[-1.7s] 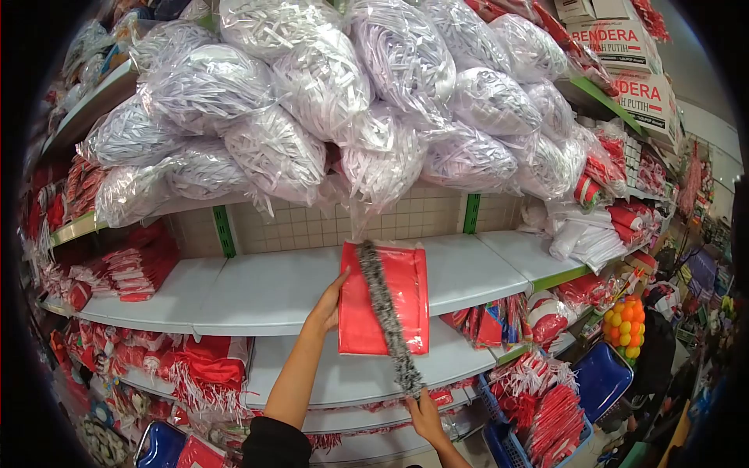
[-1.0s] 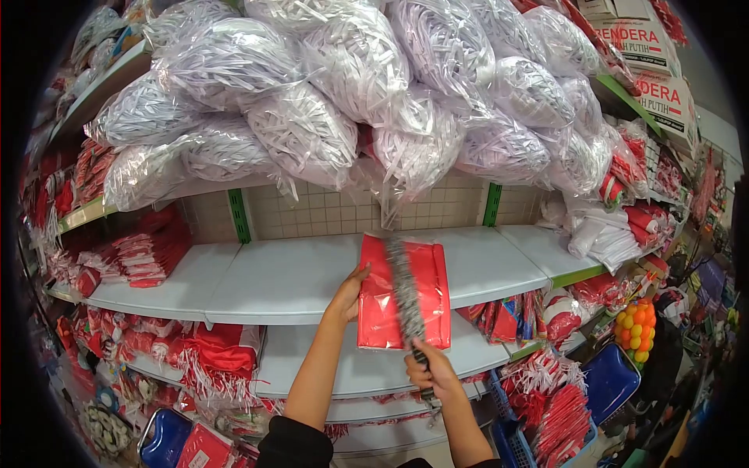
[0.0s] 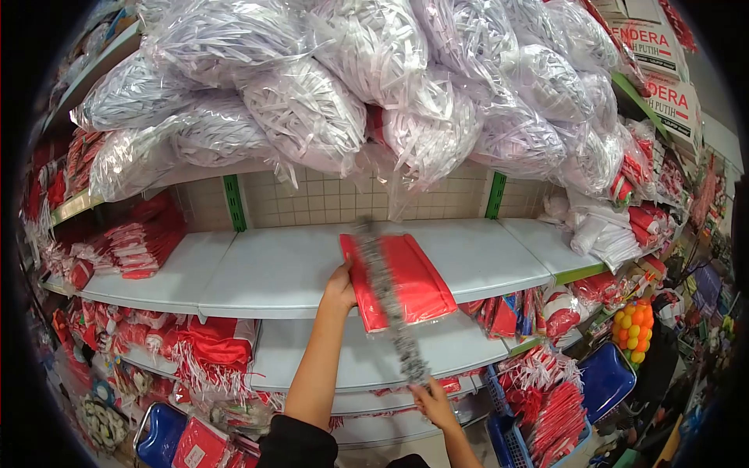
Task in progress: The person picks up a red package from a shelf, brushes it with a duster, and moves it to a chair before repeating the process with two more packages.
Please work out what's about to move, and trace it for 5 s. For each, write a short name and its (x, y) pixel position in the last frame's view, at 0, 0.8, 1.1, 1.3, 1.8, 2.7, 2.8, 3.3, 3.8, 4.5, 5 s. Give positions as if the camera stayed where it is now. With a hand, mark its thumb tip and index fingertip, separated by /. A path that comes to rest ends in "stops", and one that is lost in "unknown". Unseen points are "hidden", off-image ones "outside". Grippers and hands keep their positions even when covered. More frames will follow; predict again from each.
gray fluffy duster: (389, 304) (444, 302) (386, 309) (449, 276) (442, 261) (442, 255) stops
red plastic-wrapped package: (398, 280) (390, 281) (398, 282) (392, 281) (395, 285) (275, 301) (252, 301) (168, 309) (133, 234) (144, 223) (140, 219)
left hand: (351, 254)/(366, 252) (348, 254)/(366, 251) (345, 253)/(366, 251) (345, 253)/(367, 252) (343, 254)/(365, 251) (249, 324)/(265, 284) (202, 324)/(222, 298) (127, 351)/(123, 335) (89, 239)/(90, 233) (122, 231)/(116, 226) (115, 253)/(104, 248)
right hand: (416, 382)/(421, 389) (439, 377)/(439, 380) (431, 383)/(431, 377) (465, 350)/(473, 339) (465, 290)/(475, 269) (299, 308)/(262, 302) (272, 313)/(239, 304) (172, 311)/(153, 302) (133, 224)/(140, 207) (128, 222)/(131, 216) (123, 256)/(118, 228)

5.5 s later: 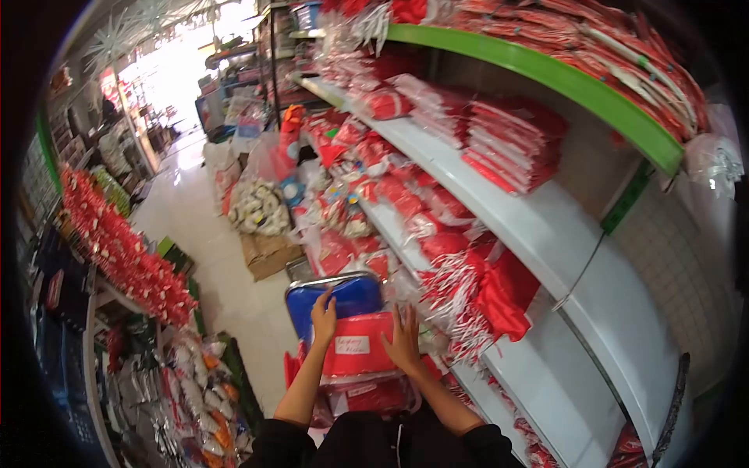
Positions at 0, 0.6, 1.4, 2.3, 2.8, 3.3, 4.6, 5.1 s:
gray fluffy duster: (675, 409) (675, 409) (675, 409) (656, 446) (642, 415) (647, 421) (628, 414) (635, 427)
red plastic-wrapped package: (357, 343) (357, 352) (460, 365) (671, 403) (660, 429) (660, 427) (659, 426) (660, 417)
left hand: (333, 299)/(331, 288) (327, 364)/(317, 358) (416, 349)/(419, 327) (671, 388)/(675, 361) (665, 406)/(675, 389) (664, 406)/(674, 386) (667, 391)/(671, 386) (665, 379)/(671, 376)
right hand: (381, 333)/(397, 304) (379, 370)/(390, 355) (512, 379)/(513, 376) unknown

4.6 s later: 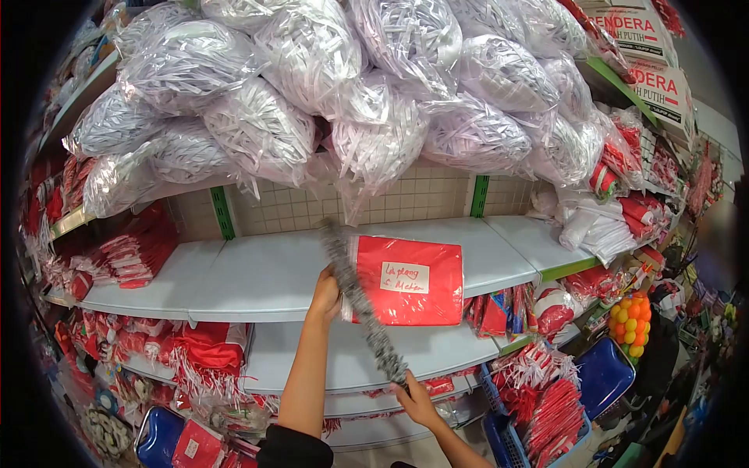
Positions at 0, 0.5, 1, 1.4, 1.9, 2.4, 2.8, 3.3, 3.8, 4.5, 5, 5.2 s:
gray fluffy duster: (364, 310) (405, 302) (449, 307) (417, 304) (506, 311) (491, 290) (388, 316) (422, 287) (429, 297) (451, 294) (419, 273) (378, 287)
red plastic-wrapped package: (404, 281) (398, 275) (394, 275) (407, 282) (405, 278) (465, 263) (405, 287) (400, 288) (387, 274) stops
left hand: (345, 267)/(350, 259) (335, 264)/(345, 255) (337, 263)/(347, 255) (357, 258)/(343, 241) (443, 294)/(441, 272) (424, 218)/(447, 225) (365, 244)/(385, 250) (356, 244)/(375, 247) (332, 253)/(353, 246) (325, 259)/(348, 248) stops
right hand: (395, 387)/(399, 377) (401, 380)/(408, 374) (418, 381)/(431, 374) (429, 384)/(444, 371) (484, 384)/(491, 377) (463, 384)/(467, 378) (422, 395)/(426, 385) (429, 355)/(429, 360) (424, 376)/(426, 371) (423, 369)/(426, 368) (398, 356)/(404, 352) (407, 361)/(414, 353)

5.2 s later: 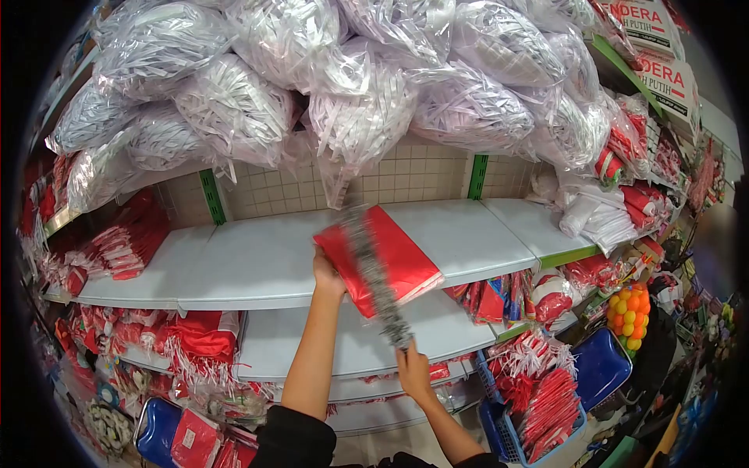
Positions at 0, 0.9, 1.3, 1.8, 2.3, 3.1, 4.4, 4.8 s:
gray fluffy duster: (371, 271) (424, 239) stops
red plastic-wrapped package: (377, 260) (379, 263) (362, 259) (217, 261) (161, 281) (130, 263) (128, 225) (127, 218)
left hand: (315, 242)/(338, 230) (318, 239)/(341, 229) (304, 241)/(325, 231) (129, 244)/(174, 214) (108, 298)/(108, 283) (90, 285)/(83, 275) (101, 237)/(93, 232) (103, 268)/(91, 261)
right hand: (399, 349)/(407, 341) (454, 277)/(470, 262) (368, 289)/(381, 252) (190, 273)/(210, 230) (150, 278)/(136, 268) (125, 263)/(128, 253) (124, 225)/(133, 210) (104, 251)/(105, 229)

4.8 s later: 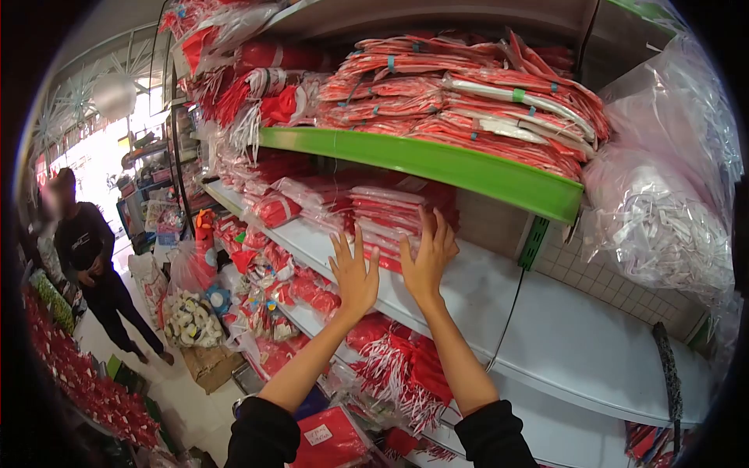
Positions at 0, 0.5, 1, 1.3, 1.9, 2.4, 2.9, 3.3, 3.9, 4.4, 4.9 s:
gray fluffy duster: (671, 374) (671, 374) (671, 374) (671, 374) (671, 374) (668, 394) (635, 402) (621, 398) (646, 450) (620, 404) (646, 439)
red plastic-wrapped package: (328, 438) (323, 441) (326, 448) (351, 440) (548, 421) (646, 388) (661, 389) (658, 392) (656, 395) (654, 396) (662, 397)
left hand: (378, 252)/(355, 227) (298, 434)/(277, 434) (302, 463)/(289, 459) (326, 458)/(314, 452) (516, 439)/(518, 420) (644, 388)/(643, 379) (658, 380)/(662, 369) (654, 381)/(657, 369) (655, 370)/(655, 368) (649, 366)/(650, 364) (657, 388)/(664, 367)
right hand: (404, 237)/(424, 211) (363, 429)/(363, 421) (360, 448)/(366, 435) (384, 447)/(386, 434) (606, 452)/(610, 438) (676, 429)/(686, 413) outside/(639, 465) outside/(620, 464) outside (583, 467)/outside outside

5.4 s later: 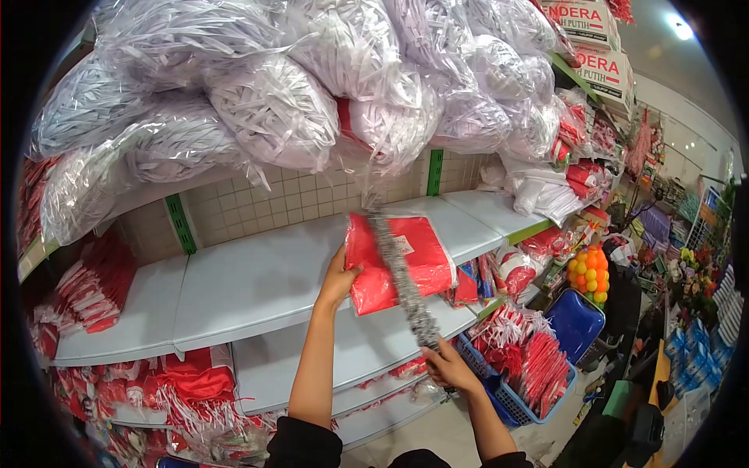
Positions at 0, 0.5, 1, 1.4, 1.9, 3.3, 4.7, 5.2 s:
gray fluffy duster: (403, 281) (408, 256) (450, 282) (443, 294) (500, 273) (516, 233) (413, 270) (389, 286)
red plastic-wrapped package: (398, 261) (397, 260) (393, 259) (390, 258) (398, 259) (457, 288) (395, 270) (396, 271)
left hand: (363, 264)/(356, 237) (363, 265)/(358, 238) (363, 266)/(355, 239) (363, 266)/(357, 241) (375, 263)/(369, 243) (429, 271)/(445, 281) (351, 258)/(347, 242) (349, 257)/(346, 243)
right hand: (423, 353)/(421, 346) (427, 318)/(428, 313) (435, 351)/(437, 344) (430, 372)/(431, 368) (472, 321)/(474, 324) (466, 314)/(459, 307) (420, 327)/(412, 342) (418, 345)/(417, 359)

